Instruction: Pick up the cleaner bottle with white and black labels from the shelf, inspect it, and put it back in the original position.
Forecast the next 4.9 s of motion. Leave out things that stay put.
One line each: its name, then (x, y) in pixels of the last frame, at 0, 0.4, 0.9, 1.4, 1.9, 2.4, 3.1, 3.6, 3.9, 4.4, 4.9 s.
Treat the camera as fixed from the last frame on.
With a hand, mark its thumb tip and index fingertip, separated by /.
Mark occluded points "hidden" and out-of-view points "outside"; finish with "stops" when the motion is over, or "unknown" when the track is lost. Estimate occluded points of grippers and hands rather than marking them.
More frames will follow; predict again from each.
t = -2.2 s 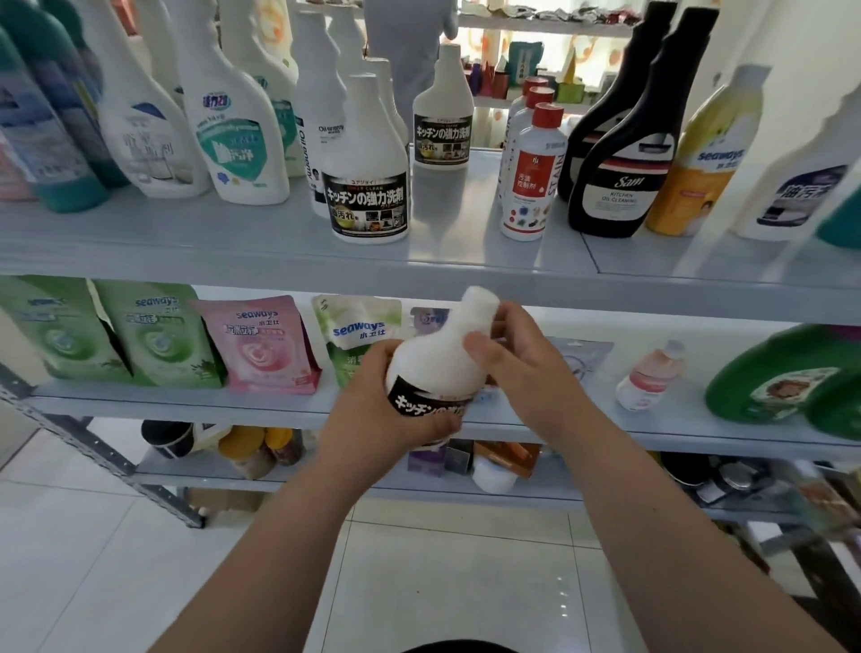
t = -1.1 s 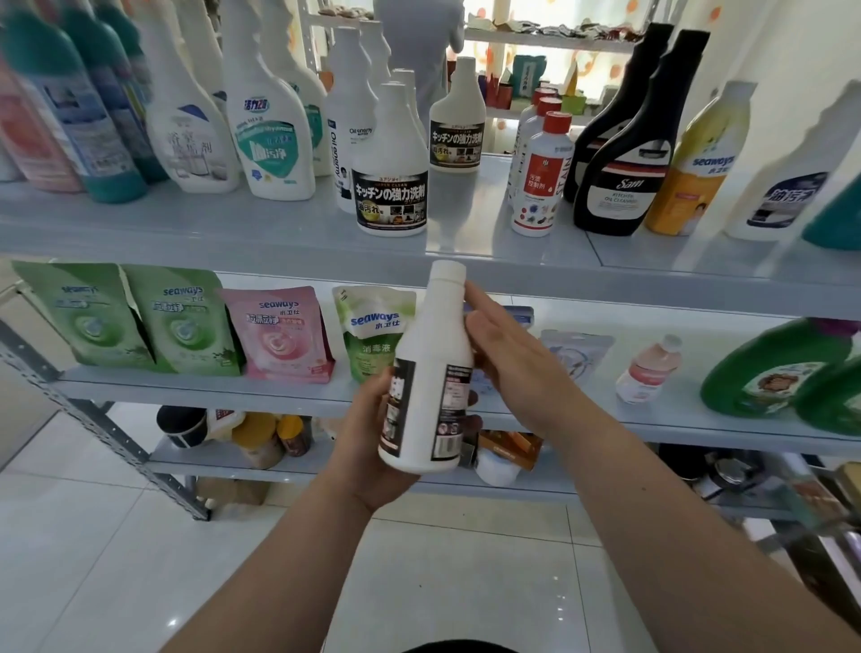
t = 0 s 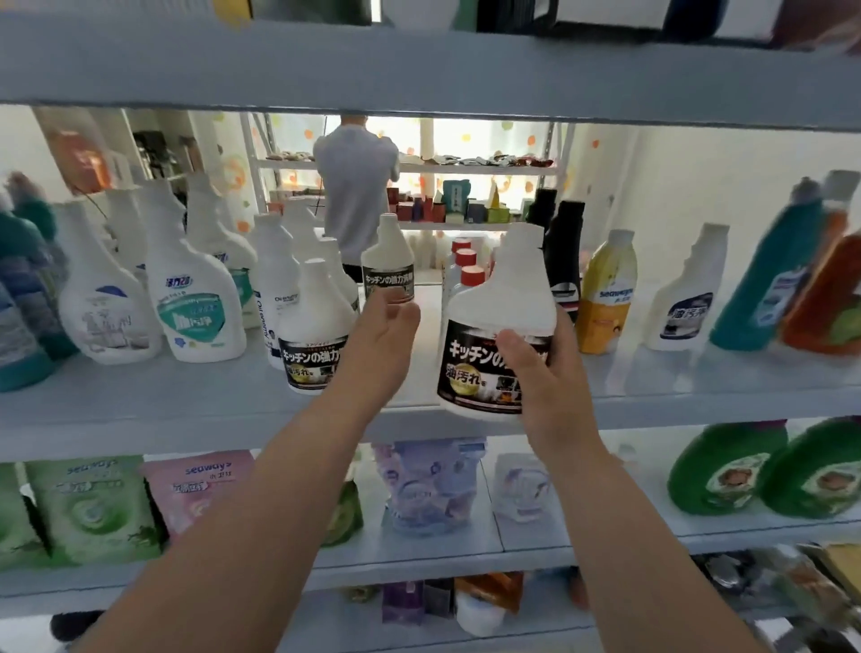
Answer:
white cleaner bottle with black label: (498, 330) (515, 303) (520, 303) (517, 316) (464, 341) (405, 313) (391, 277) (382, 267) stops
white cleaner bottle with black label: (387, 260) (387, 260) (397, 263) (407, 299) (363, 353) (285, 359) (300, 347) (296, 360) (325, 404) (400, 481) (476, 542)
left hand: (411, 299)/(412, 291) (424, 281)/(376, 233) (414, 274)/(369, 245) (428, 311)/(384, 279) (375, 371)/(335, 310) (300, 380)/(258, 318) (307, 369)/(280, 302) (299, 375)/(272, 316) (316, 404)/(292, 366) (347, 534)/(343, 495) (514, 616)/(431, 515)
right hand: (499, 330)/(521, 290) (526, 298)/(536, 262) (537, 297)/(539, 258) (531, 310)/(535, 277) (455, 348)/(490, 307) (372, 330)/(425, 303) (389, 293)/(379, 258) (393, 293)/(386, 252) (344, 398)/(340, 362) (417, 468)/(414, 437) (499, 600)/(502, 514)

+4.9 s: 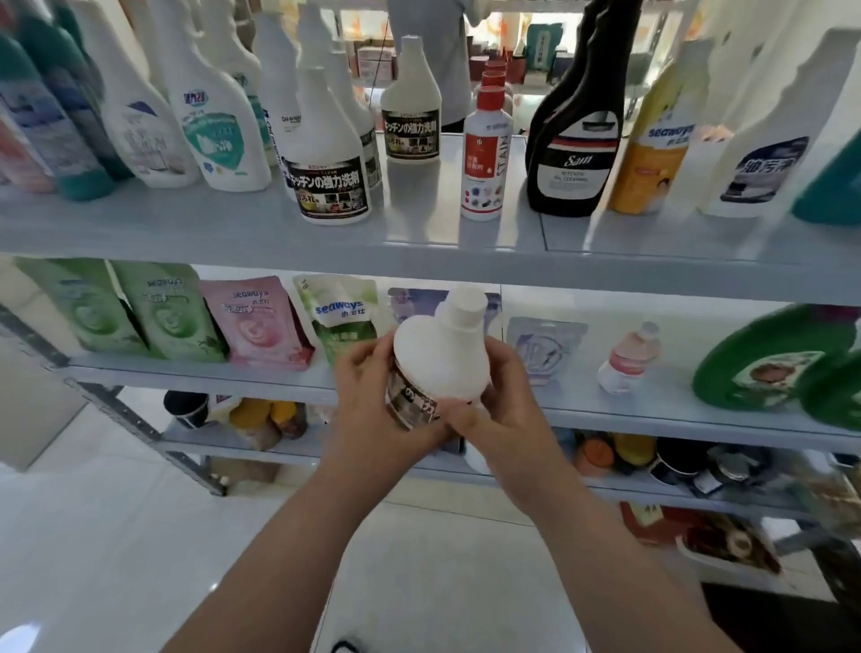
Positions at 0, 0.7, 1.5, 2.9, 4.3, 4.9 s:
white cleaner bottle with black label: (439, 361) (398, 374) (305, 390) (295, 386) (407, 156) (411, 157)
left hand: (456, 417)/(401, 333) (353, 371)/(380, 377) (261, 364)/(315, 393) (297, 427)/(307, 351) (288, 95)/(291, 55) (358, 33)/(373, 22)
right hand: (438, 398)/(462, 336) (419, 389)/(404, 377) (288, 375)/(331, 357) (324, 300)/(353, 331) (375, 172)/(427, 124) (386, 171)/(435, 129)

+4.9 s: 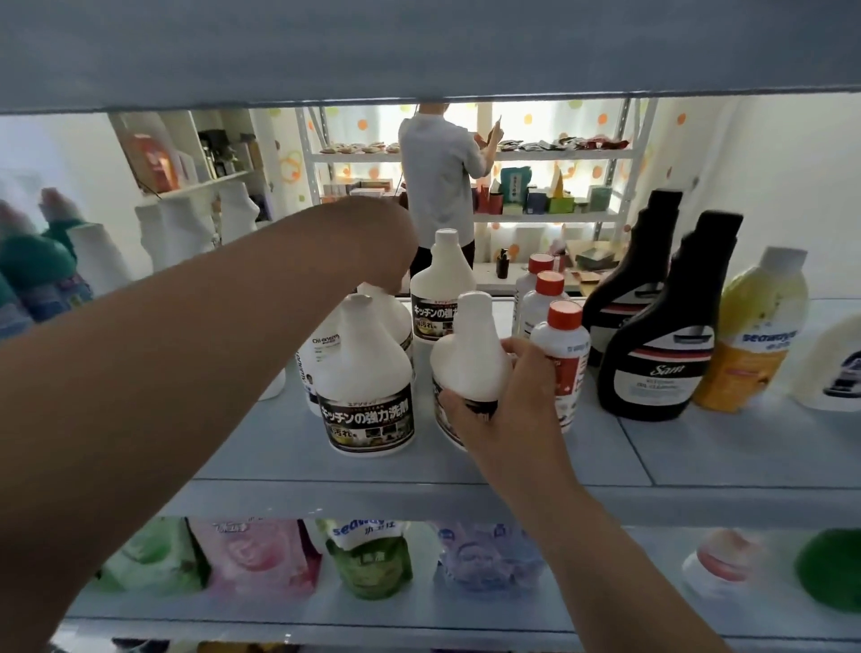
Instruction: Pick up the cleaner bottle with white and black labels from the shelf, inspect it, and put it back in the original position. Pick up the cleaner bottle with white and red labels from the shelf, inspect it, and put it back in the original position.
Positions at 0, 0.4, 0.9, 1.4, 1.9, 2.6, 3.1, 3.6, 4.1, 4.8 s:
white cleaner bottle with black label: (471, 373) (469, 372) (450, 366) (435, 343) (435, 336) (447, 311) stops
white cleaner bottle with black label: (363, 381) (363, 381) (363, 381) (363, 381) (374, 380) (424, 374) stops
white cleaner bottle with black label: (390, 320) (408, 324) (416, 311) (422, 277) stops
small white bottle with red cap and label: (560, 361) (560, 361) (560, 361) (560, 361) (560, 361) (560, 361) (548, 382) (672, 553) (635, 591) outside
left hand: (410, 252)/(422, 236) (399, 279)/(424, 267) (454, 269)/(415, 273) (375, 223)/(390, 229) (383, 443)/(337, 363) (428, 429)/(383, 348) (430, 427)/(385, 343) (634, 597)/(638, 566) outside/(585, 555) outside
right hand: (444, 395)/(500, 343) (450, 395)/(498, 339) (444, 390)/(486, 325) (436, 363)/(474, 304) (431, 378)/(468, 313) (523, 401)/(583, 363) (520, 417)/(565, 384) (662, 611)/(631, 512) (701, 629)/(675, 609) (578, 605)/(548, 567)

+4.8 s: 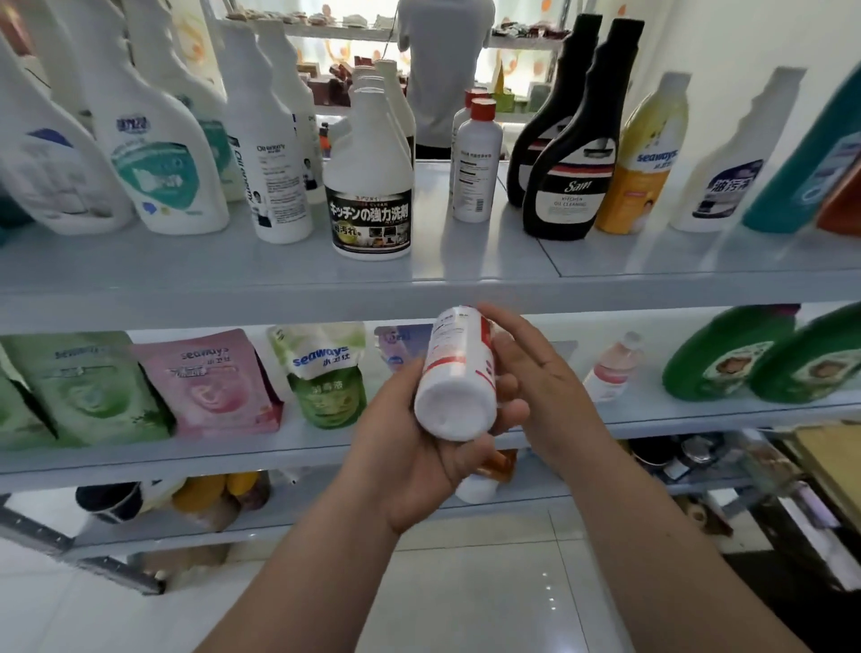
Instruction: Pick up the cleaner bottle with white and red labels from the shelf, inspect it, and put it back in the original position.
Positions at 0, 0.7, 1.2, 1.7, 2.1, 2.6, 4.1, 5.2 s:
small white bottle with red cap and label: (457, 373) (493, 348) (547, 350) (529, 373) (464, 350) (523, 231) (441, 165) (436, 169)
small white bottle with red cap and label: (475, 162) (475, 162) (475, 162) (475, 162) (475, 162) (475, 162) (405, 232) (480, 343)
left hand: (443, 349)/(511, 371) (453, 351)/(462, 343) (544, 404)/(508, 343) (525, 431)/(497, 361) (475, 407)/(450, 342) (484, 268)/(500, 239) (416, 251)/(388, 190) (510, 378)/(461, 334)
right hand: (493, 328)/(472, 305) (486, 355)/(478, 323) (570, 313)/(552, 304) (541, 296)/(560, 329) (490, 274)/(477, 283) (528, 226)/(539, 177) (429, 200)/(440, 165) (529, 331)/(511, 309)

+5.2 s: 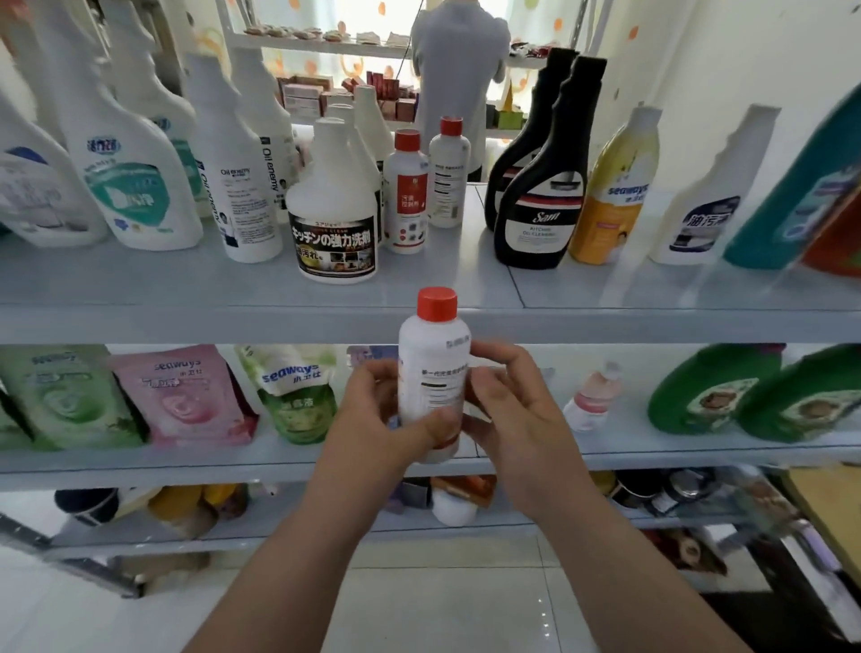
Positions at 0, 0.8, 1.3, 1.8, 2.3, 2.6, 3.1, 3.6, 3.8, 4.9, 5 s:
small white bottle with red cap and label: (405, 194) (405, 194) (405, 194) (405, 194) (405, 194) (405, 194) (405, 194) (405, 194) (407, 196) (440, 173) (440, 173)
small white bottle with red cap and label: (433, 374) (549, 407) (549, 419) (498, 406) (473, 402) (447, 412) (402, 336) (451, 231) (456, 223) (459, 214) (458, 214)
small white bottle with red cap and label: (448, 174) (448, 174) (448, 174) (448, 174) (448, 174) (448, 174) (448, 174) (448, 174) (448, 174) (461, 147) (462, 147)
left hand: (454, 415)/(413, 366) (554, 431)/(538, 390) (524, 390)/(622, 419) (538, 444)/(483, 382) (463, 450)/(443, 376) (470, 476)/(442, 397) (399, 373)/(391, 319) (406, 132)/(433, 96) (415, 148)/(445, 126) (468, 128)/(456, 128) (466, 129)/(450, 128)
right hand: (473, 368)/(460, 344) (586, 384)/(581, 322) (573, 358)/(538, 351) (532, 352)/(522, 330) (496, 330)/(513, 376) (455, 331)/(470, 364) (388, 320)/(404, 273) (433, 216)/(462, 176) (440, 209)/(467, 168) (446, 203)/(468, 172) (445, 203)/(469, 172)

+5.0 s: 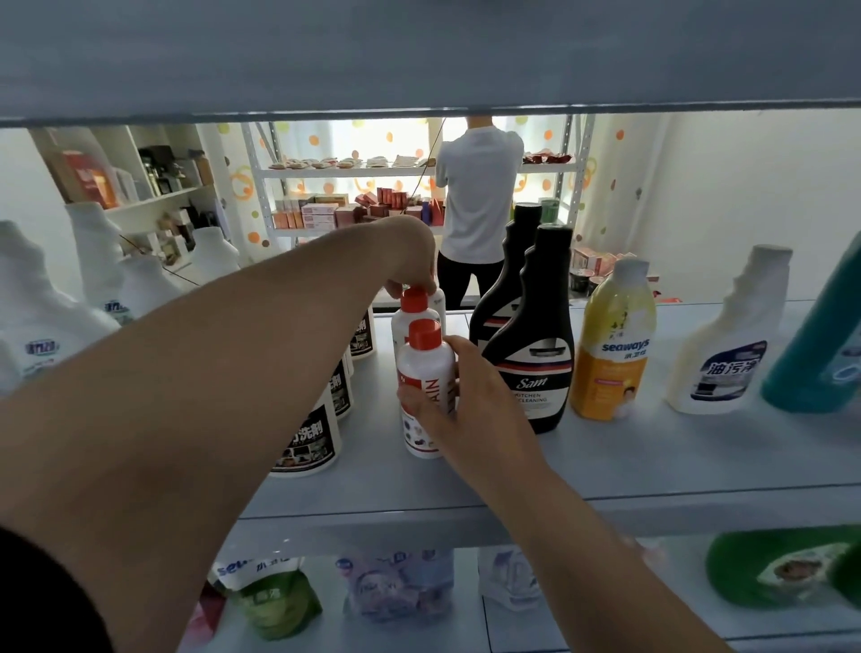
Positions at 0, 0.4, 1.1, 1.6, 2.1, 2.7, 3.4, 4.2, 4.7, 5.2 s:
small white bottle with red cap and label: (435, 299) (401, 259) (283, 538) (356, 568) (431, 608) (466, 619) (507, 614) (450, 639) (449, 637) (465, 617)
left hand: (437, 283)/(422, 279) (369, 260)/(376, 228) (193, 470)/(187, 439) outside/(281, 648) outside/(413, 634) outside (435, 652)/(460, 629) outside/(437, 622) outside/(420, 612) outside/(467, 611)
right hand: (405, 386)/(436, 339) (407, 380)/(444, 318) (324, 531)/(322, 464) (358, 632)/(366, 542) (453, 624)/(424, 567) (518, 571)/(488, 535) (503, 541)/(468, 578) (442, 645)/(425, 606) (467, 564)/(479, 629) (500, 529)/(478, 554)

